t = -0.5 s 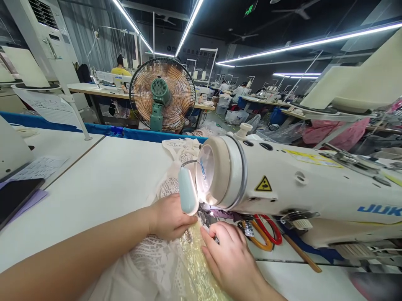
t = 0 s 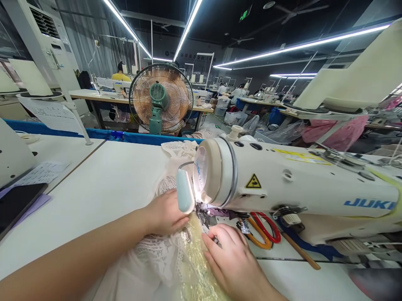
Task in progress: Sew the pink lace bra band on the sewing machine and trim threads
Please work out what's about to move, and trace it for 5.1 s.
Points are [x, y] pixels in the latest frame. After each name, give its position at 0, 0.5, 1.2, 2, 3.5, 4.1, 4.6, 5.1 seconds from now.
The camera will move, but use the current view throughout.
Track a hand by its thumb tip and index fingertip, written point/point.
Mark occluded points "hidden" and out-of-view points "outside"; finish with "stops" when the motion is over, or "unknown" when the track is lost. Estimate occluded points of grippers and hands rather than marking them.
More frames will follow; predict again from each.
pink lace bra band: [160, 242] [172, 257] [179, 261] [183, 265] [184, 265] [186, 258] [186, 252] [183, 262]

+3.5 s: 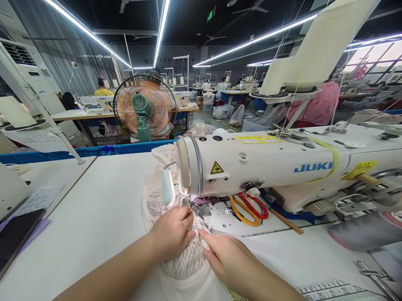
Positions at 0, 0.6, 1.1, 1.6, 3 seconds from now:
pink lace bra band: [183, 258] [185, 250] [184, 245] [183, 255] [184, 230]
left hand: [193, 232]/[194, 221] [190, 226]/[193, 215] [180, 222]/[193, 223] [196, 239]/[195, 217] [178, 257]/[185, 209]
right hand: [208, 249]/[198, 232] [208, 244]/[198, 226] [207, 243]/[198, 226] [209, 243]/[198, 229] [217, 250]/[199, 231]

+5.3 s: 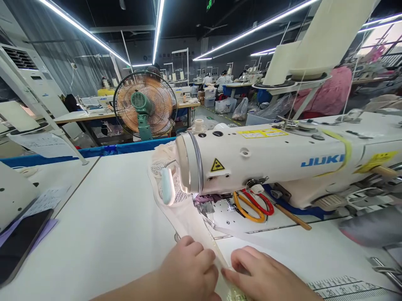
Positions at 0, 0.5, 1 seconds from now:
pink lace bra band: [181, 209] [185, 211] [176, 200]
left hand: [219, 299]/[210, 273] [202, 263]/[209, 258] [197, 239]/[203, 242]

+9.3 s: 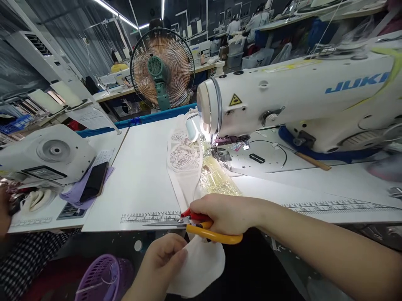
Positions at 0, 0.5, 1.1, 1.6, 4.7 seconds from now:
pink lace bra band: [198, 266] [194, 263] [190, 269] [189, 265] [167, 277]
scissors with red and orange handles: [193, 225] [187, 224] [177, 231] [172, 231] hidden
left hand: [186, 249]/[179, 267] [186, 242]/[179, 263] [179, 245]/[182, 240] [182, 241]/[188, 242] outside/[226, 280]
right hand: [206, 235]/[208, 223] [198, 234]/[203, 224] [194, 237]/[194, 228] [190, 236]/[190, 230] unknown

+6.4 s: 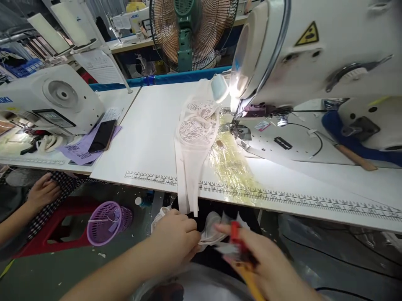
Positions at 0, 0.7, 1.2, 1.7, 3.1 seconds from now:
pink lace bra band: [204, 232] [182, 237] [184, 259] [218, 263] [183, 221]
scissors with red and orange handles: [239, 255] [221, 244] hidden hidden [291, 175]
left hand: [198, 242]/[194, 245] [160, 230]/[162, 239] [174, 230]/[176, 228] [212, 235]/[217, 208] [164, 210]/[164, 209]
right hand: [234, 255]/[234, 242] [210, 247]/[226, 246] unknown

